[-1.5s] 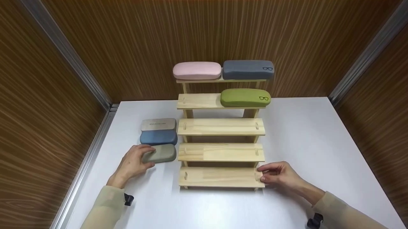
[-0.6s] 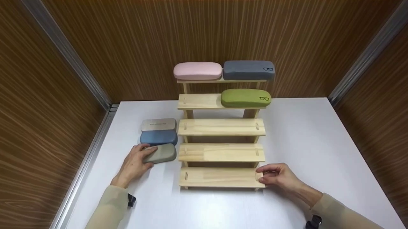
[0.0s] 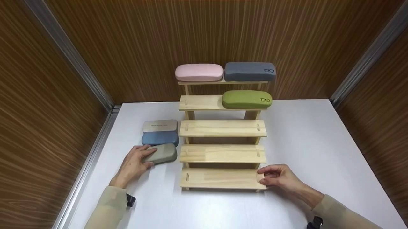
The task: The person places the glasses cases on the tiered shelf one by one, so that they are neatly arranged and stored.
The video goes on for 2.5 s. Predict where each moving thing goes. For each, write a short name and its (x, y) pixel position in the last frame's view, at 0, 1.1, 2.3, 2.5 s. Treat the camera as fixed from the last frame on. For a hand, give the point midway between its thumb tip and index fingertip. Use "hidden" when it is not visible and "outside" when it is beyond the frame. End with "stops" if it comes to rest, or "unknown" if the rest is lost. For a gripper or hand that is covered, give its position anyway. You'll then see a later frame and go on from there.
pale gray-green glasses case: (159, 154) (150, 140) (156, 117) (163, 112)
left hand: (158, 154) (150, 140) (156, 117) (163, 112)

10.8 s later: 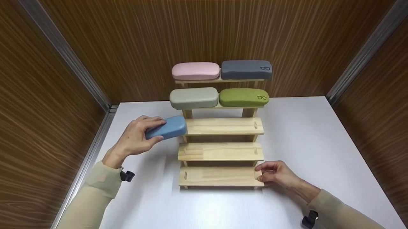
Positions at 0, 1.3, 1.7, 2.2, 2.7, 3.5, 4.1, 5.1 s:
light blue glasses case: (166, 128) (205, 126) (218, 126) (233, 125) (243, 124) stops
left hand: (168, 128) (208, 126) (221, 126) (236, 124) (248, 124) (250, 123) (242, 120) (201, 124)

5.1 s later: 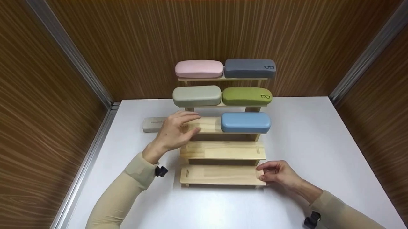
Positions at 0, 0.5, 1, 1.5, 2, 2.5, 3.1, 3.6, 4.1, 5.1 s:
left hand: (204, 122) (183, 119) (170, 120) (163, 122) (167, 123) (168, 125) (165, 126) (165, 126) (159, 126) (153, 122)

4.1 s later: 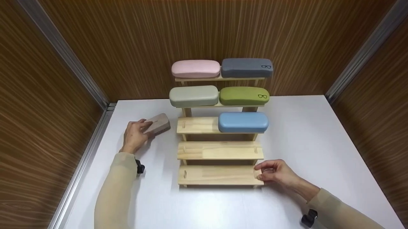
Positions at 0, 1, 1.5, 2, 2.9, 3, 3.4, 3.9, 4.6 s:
off-white glasses case with lettering: (154, 125) (148, 122) (150, 121) (152, 121) (177, 121) (180, 122) (190, 123) (195, 123) (196, 123)
left hand: (156, 127) (149, 123) (151, 122) (153, 124) (178, 122) (181, 123) (191, 125) (196, 124) (197, 123)

